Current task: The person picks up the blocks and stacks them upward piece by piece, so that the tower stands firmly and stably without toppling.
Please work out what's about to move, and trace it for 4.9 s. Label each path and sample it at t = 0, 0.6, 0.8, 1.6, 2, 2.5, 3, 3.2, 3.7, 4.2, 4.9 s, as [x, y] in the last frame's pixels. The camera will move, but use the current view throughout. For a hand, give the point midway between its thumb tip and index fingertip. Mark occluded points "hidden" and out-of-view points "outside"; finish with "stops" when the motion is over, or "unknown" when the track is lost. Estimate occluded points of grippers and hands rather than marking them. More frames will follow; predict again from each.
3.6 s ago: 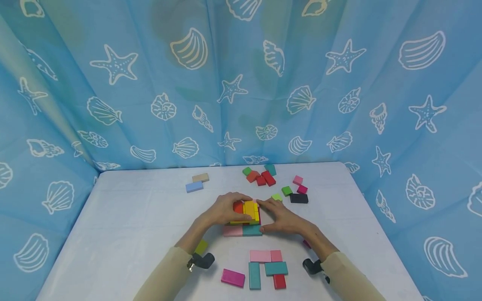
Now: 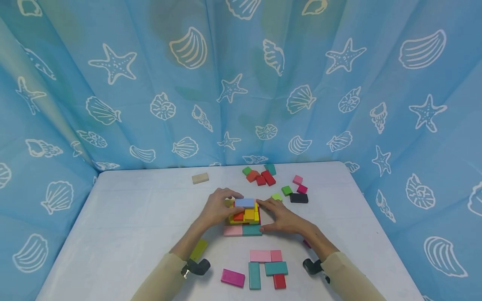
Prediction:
tan wooden block: [200, 178] [200, 178] [200, 178] [200, 178] [200, 178] [203, 180] [220, 195] [229, 205] [243, 215] stops
left hand: [247, 201] [246, 201] [246, 201] [212, 183] [200, 178] [203, 182] [218, 195] [226, 205] [238, 214] [239, 214] [243, 212]

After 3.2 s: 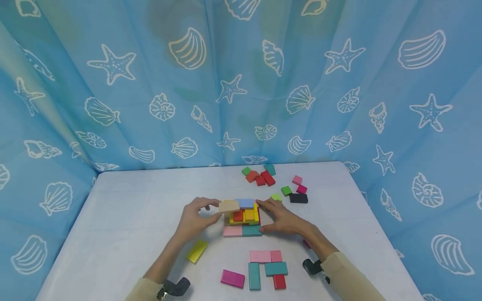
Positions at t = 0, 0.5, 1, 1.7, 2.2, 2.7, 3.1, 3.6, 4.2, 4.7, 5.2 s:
tan wooden block: [229, 206] [242, 215] stops
left hand: [226, 205] [238, 214] [239, 215] [242, 213] [243, 212] [247, 203] [249, 203] [248, 204] [248, 204] [231, 208] [232, 213]

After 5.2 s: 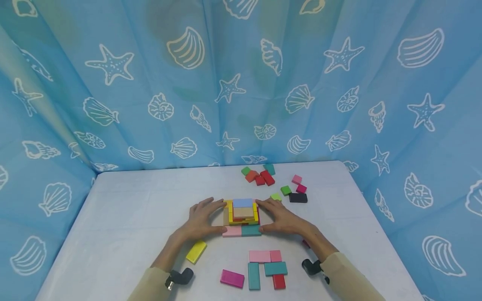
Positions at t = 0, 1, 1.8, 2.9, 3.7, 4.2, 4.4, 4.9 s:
black block: [298, 197] [297, 197] [279, 197] [243, 203] stops
right hand: [260, 213] [297, 194] [279, 193] [242, 197] stops

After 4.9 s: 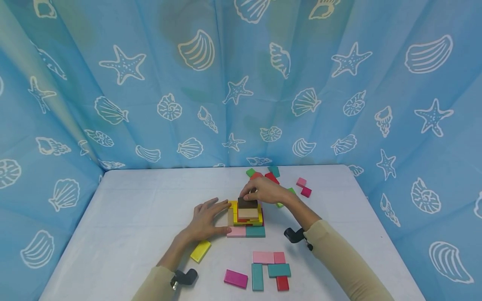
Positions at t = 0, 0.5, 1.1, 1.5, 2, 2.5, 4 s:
long pink block: [264, 258] [264, 258] [264, 258] [264, 258] [262, 258] [263, 257] [274, 245]
right hand: [245, 196] [245, 196] [263, 203] [274, 234] [272, 252] [275, 249] [279, 242]

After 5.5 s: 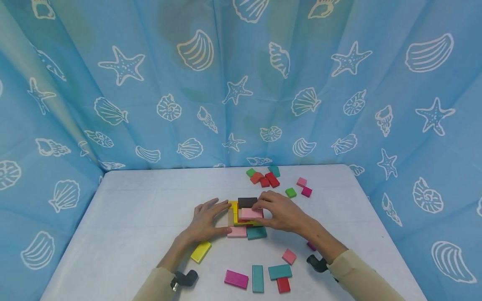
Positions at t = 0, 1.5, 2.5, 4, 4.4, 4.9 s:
right hand: [257, 215] [271, 218] [271, 230] [285, 185] [278, 181] [276, 182]

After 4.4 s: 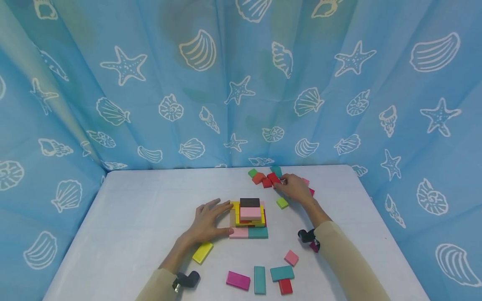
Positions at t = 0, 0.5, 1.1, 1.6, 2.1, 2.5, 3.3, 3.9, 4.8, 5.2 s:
long red block: [274, 180] [275, 181] [263, 179] [251, 199] stops
right hand: [280, 182] [278, 182] [269, 177] [257, 193] [257, 196] [256, 196] [261, 203] [260, 265] [263, 265] [263, 268]

